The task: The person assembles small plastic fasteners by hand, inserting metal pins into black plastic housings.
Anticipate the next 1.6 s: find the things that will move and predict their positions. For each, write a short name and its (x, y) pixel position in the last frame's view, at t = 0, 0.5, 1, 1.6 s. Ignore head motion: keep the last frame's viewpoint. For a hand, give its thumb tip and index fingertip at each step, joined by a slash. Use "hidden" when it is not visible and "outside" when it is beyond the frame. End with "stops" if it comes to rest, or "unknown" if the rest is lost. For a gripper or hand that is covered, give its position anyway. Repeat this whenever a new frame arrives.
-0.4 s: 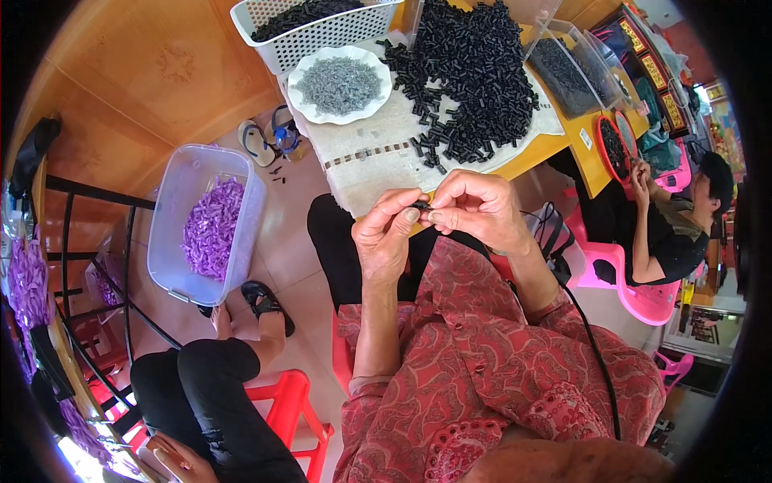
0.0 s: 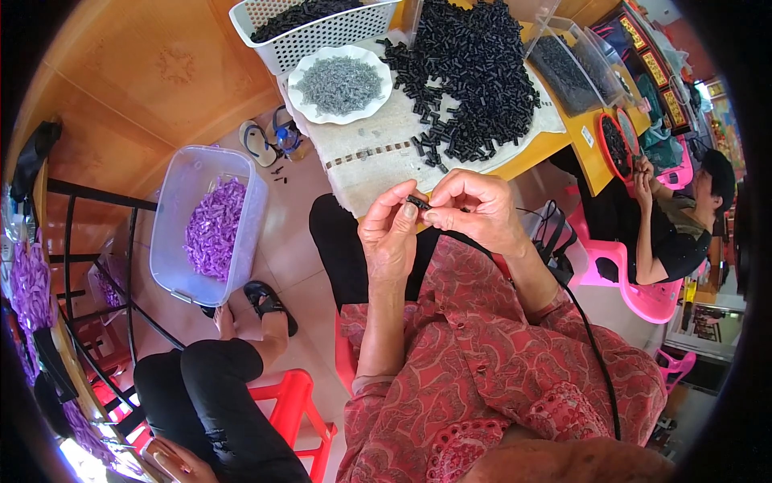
left hand: (410, 207)/(410, 186) (411, 206)/(413, 187) (412, 206)/(400, 174) (432, 225)/(416, 179)
right hand: (432, 216)/(438, 207) (431, 216)/(438, 202) (426, 216)/(419, 185) (435, 213)/(433, 193)

